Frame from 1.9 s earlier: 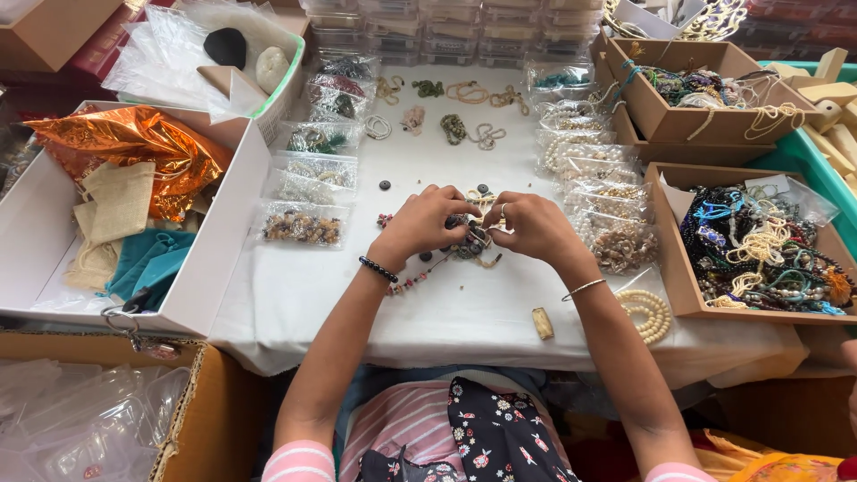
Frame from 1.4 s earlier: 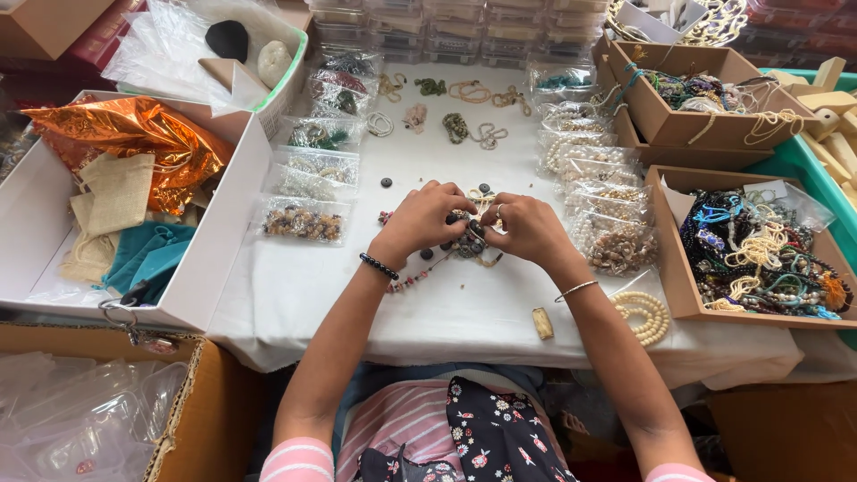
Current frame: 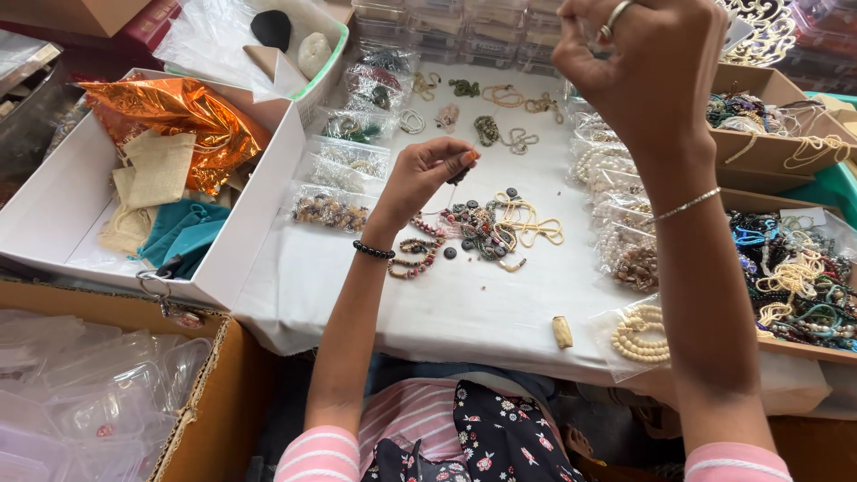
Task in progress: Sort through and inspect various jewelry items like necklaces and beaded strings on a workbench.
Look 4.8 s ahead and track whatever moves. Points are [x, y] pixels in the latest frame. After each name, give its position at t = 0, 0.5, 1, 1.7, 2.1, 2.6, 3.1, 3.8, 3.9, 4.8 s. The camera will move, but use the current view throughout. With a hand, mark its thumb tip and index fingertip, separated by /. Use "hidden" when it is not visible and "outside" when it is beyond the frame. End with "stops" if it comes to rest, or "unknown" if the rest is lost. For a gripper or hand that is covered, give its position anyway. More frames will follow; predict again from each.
red and brown beaded necklace: [418, 250] [417, 251] [440, 265] [430, 248] [434, 247] [418, 219] [365, 175] [361, 246] [360, 248] [405, 241]
cream bead string: [530, 225] [530, 225] [530, 225] [530, 225] [530, 225] [530, 225] [545, 231] [540, 209] [547, 169] [439, 78]
left hand: [468, 158]/[475, 156] [450, 196]/[456, 189] [491, 229]/[481, 217] [492, 126]/[498, 131] [464, 22]/[479, 37] outside/[485, 16] outside/[437, 6] [439, 205]/[432, 200] [440, 201]/[433, 196] [404, 213]/[406, 206]
right hand: [579, 18]/[581, 26] [612, 46]/[595, 52] [594, 229]/[591, 212] [636, 121]/[628, 121] [597, 12]/[582, 23] [520, 14]/[506, 16] [524, 200]/[510, 194] [563, 156]/[561, 150] [585, 108]/[584, 100] outside

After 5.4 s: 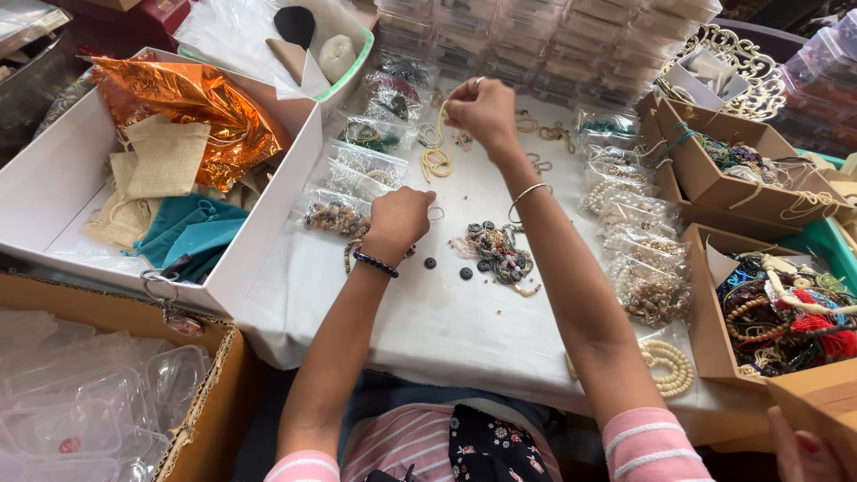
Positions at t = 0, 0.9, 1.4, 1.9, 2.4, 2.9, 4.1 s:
dark necklace with orange and white beads: [498, 252] [492, 248] [511, 189] [520, 104] [486, 117] [503, 90] [471, 160]
left hand: [416, 212]/[433, 199] [434, 207]/[420, 206] [439, 212]/[421, 206] stops
right hand: [451, 105]/[449, 100] [493, 227]/[493, 221] [546, 118]/[548, 114] outside [513, 20]/[525, 23] outside [491, 179]/[490, 167]

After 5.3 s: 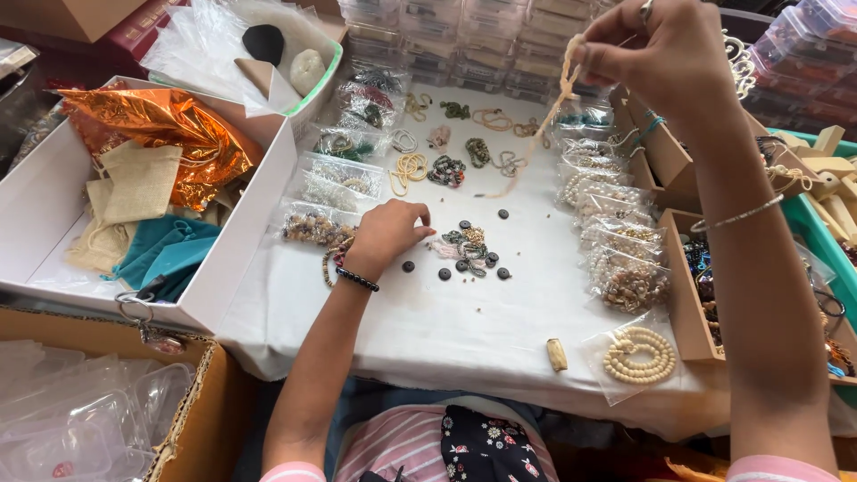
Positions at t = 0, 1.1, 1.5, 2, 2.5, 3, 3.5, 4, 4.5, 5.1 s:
red and brown beaded necklace: [333, 262] [339, 265] [339, 265] [339, 265] [339, 265] [339, 265] [360, 253] [334, 260] stops
peach and brown bead string: [549, 118] [491, 193] [481, 193] stops
pale pink bead string: [443, 248] [443, 248] [456, 219] [534, 160] [530, 198] stops
dark green bead string: [474, 260] [474, 260] [474, 260] [474, 260] [469, 256] [467, 246] [494, 197] [554, 223] [541, 245] [541, 245]
left hand: [433, 233]/[422, 224] [442, 232]/[440, 230] [457, 206]/[452, 199] [452, 244]/[447, 227] [456, 235]/[451, 232] [464, 215]/[462, 206] [404, 155]/[399, 160] [420, 184]/[412, 185] [423, 189]/[415, 190] [433, 193]/[426, 193]
right hand: [576, 53]/[580, 43] [502, 185]/[502, 186] [456, 217]/[449, 215] [558, 113]/[549, 113] [541, 161]/[537, 163] [481, 216]/[470, 193] [519, 153]/[509, 145] [571, 170]/[564, 163] [509, 232]/[510, 219] [492, 201]/[494, 194]

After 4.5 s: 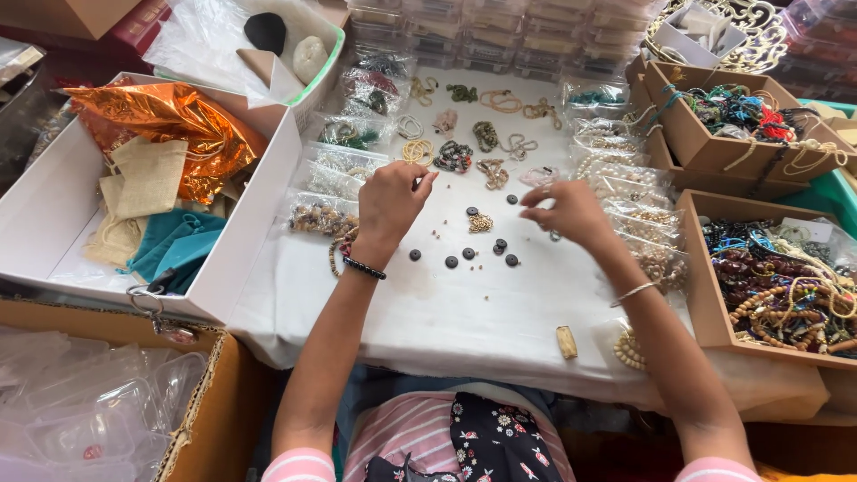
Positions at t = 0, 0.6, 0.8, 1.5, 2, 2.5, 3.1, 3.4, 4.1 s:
red and brown beaded necklace: [343, 250] [346, 249] [354, 251] [354, 251] [354, 251] [349, 256] [391, 236] [349, 244] [368, 248]
gold bead string: [479, 222] [488, 209] [497, 210] [543, 150] [547, 136] [508, 212] stops
black disc bead: [512, 260] [512, 260] [512, 260] [512, 260] [512, 260] [512, 260] [489, 270] [479, 275] [479, 275]
left hand: [433, 175]/[424, 177] [443, 179]/[436, 180] [479, 205]/[477, 199] [484, 210]/[483, 206] [471, 219]/[471, 215] [474, 212]/[469, 210] [430, 179]/[435, 173] [448, 198]/[454, 198] [367, 296]/[327, 252]
right hand: [522, 217]/[523, 204] [504, 185]/[505, 179] [526, 166]/[530, 160] [595, 62]/[600, 63] [588, 56]/[594, 52] [518, 192]/[519, 186] [498, 264]/[488, 260] [492, 251]/[475, 234] [401, 222]/[385, 220]

